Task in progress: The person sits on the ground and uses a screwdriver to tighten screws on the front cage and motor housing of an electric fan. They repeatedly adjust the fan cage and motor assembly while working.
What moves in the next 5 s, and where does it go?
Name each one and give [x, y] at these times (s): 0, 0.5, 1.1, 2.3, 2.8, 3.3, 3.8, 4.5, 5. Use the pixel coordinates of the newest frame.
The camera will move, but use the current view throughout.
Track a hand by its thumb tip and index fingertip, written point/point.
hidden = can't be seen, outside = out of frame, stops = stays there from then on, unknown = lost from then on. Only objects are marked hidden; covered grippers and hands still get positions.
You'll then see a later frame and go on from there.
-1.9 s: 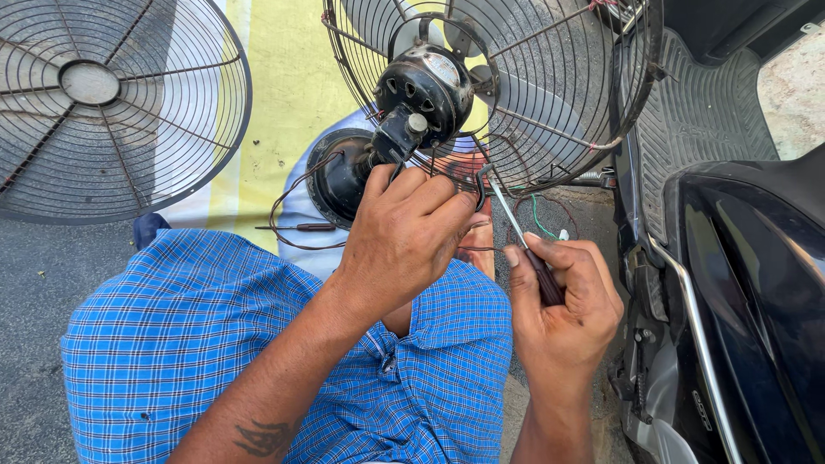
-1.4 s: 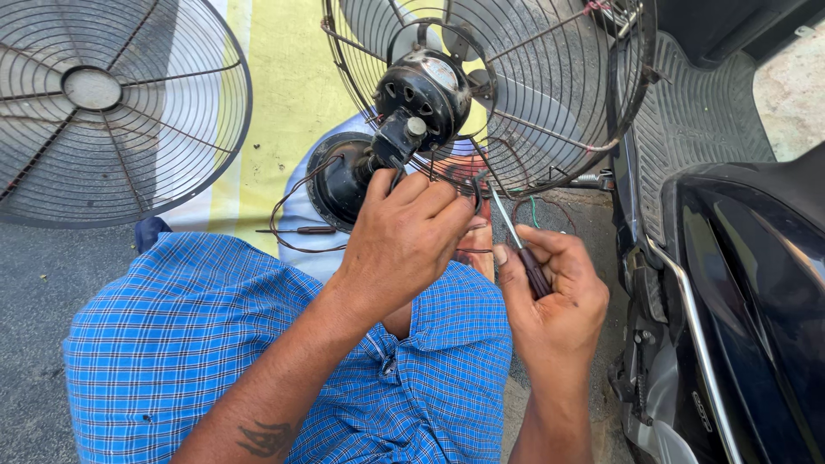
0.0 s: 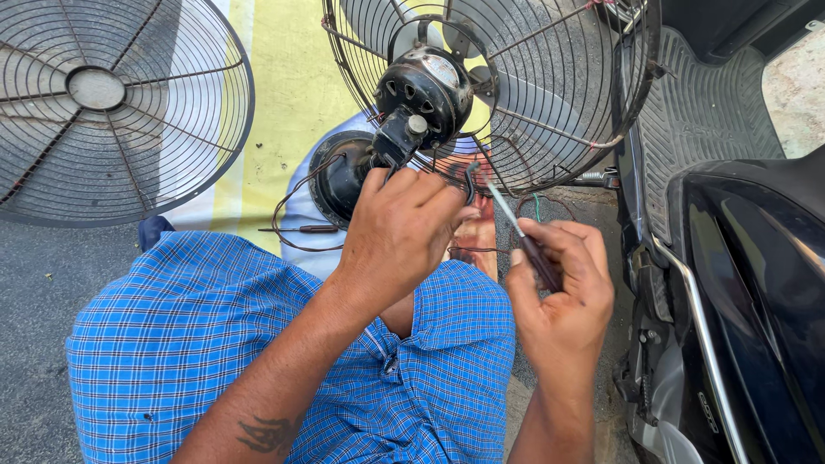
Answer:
screwdriver with dark maroon handle: [526, 240] [526, 236] [520, 232] [521, 241] [513, 246] [508, 249] [508, 249] [507, 246] [470, 243]
curved black fan handle: [464, 184] [460, 183] [459, 181] [466, 189] [468, 190] [467, 195] [468, 199] [448, 196] [352, 128]
left hand: [462, 216]/[454, 211] [464, 215]/[464, 197] [464, 213]/[455, 201] [468, 221]/[461, 200] [464, 225]/[464, 201] [463, 228]/[458, 200] [457, 230]/[463, 206] [460, 217]/[442, 200] [369, 129]/[356, 114]
right hand: [518, 256]/[527, 231] [519, 247]/[536, 229] [512, 243]/[528, 222] [513, 252]/[530, 244] [504, 254]/[523, 253] [499, 256]/[514, 254] [493, 254]/[509, 247] [498, 250]/[508, 231] [462, 257]/[467, 230]

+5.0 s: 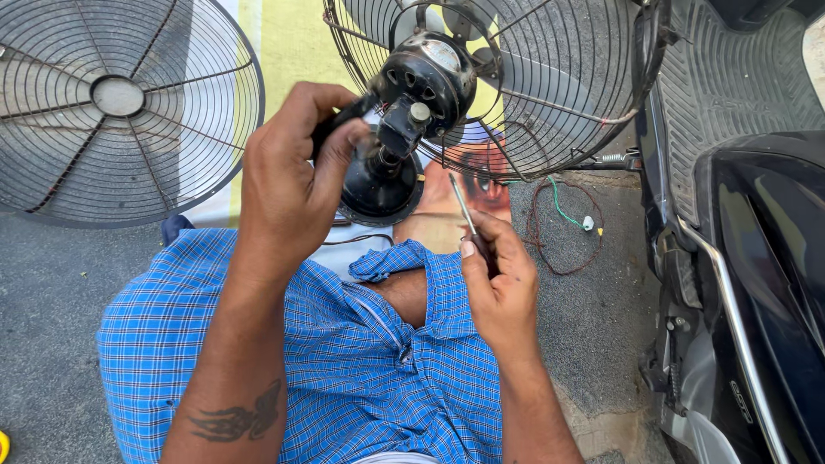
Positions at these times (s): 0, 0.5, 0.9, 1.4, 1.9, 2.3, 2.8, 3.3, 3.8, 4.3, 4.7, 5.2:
screwdriver with dark maroon handle: [473, 229] [497, 219] [548, 170] [559, 148] [547, 131] [537, 115] [522, 103] [525, 108] stops
black electric fan with wire cage: [454, 80] [454, 80] [467, 92] [468, 98] [464, 99] [464, 100] [455, 99] stops
curved black fan handle: [340, 119] [397, 71] [474, 69] [472, 72] [470, 76] [482, 69] [471, 58] [471, 57] stops
left hand: [357, 118]/[344, 104] [400, 90]/[395, 76] [480, 78]/[484, 64] [484, 69]/[489, 59] [478, 68]/[485, 58] [475, 68]/[484, 53] [427, 48]/[429, 29] [420, 46]/[420, 24] [416, 46]/[424, 18] stops
right hand: [465, 244]/[470, 217] [495, 240]/[506, 209] [554, 190]/[568, 176] [562, 161]/[577, 160] [549, 144]/[566, 134] [552, 131]/[557, 122] [543, 116]/[540, 109] [531, 103]/[546, 96] [528, 101]/[551, 97] [534, 107]/[567, 93] [534, 109]/[560, 111] [539, 98]/[562, 102]

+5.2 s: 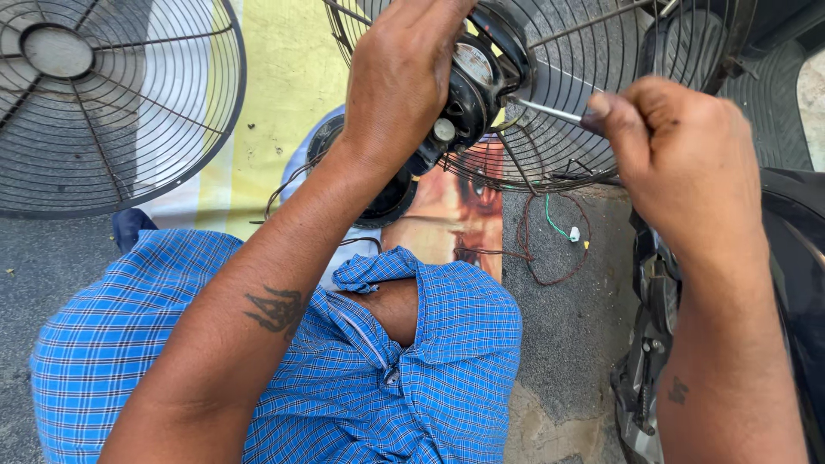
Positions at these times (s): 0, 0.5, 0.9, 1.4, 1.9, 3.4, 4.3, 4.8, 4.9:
screwdriver with dark maroon handle: [580, 121] [582, 128] [581, 127] [582, 120] [456, 259] [355, 255] [356, 256] [361, 257] [375, 267]
left hand: [451, 28]/outside [451, 28]/outside [453, 28]/outside [452, 28]/[465, 1] [322, 17]/[317, 19] [408, 5]/[418, 2] [447, 28]/[453, 14] [443, 31]/[449, 20] [441, 34]/[447, 23]
right hand: [594, 113]/[619, 121] [584, 142]/[603, 128] [585, 135]/[603, 125] [574, 142]/[608, 115] [447, 264]/[452, 253] [353, 261]/[365, 253] [355, 261]/[365, 255] [363, 265]/[372, 257] [382, 277]/[392, 267]

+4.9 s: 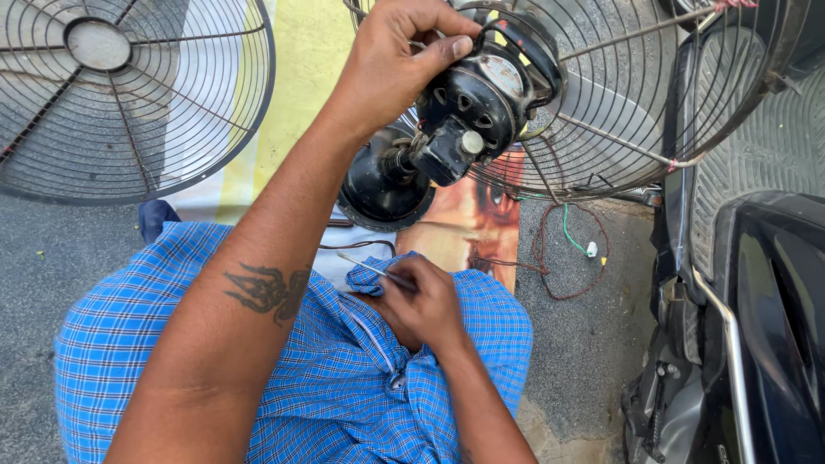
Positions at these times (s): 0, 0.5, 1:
screwdriver with dark maroon handle: [380, 272] [638, 116] outside
curved black fan handle: [535, 50] [544, 57] [552, 56]
right hand: [387, 282]/[397, 273] [652, 149]/[682, 145] outside

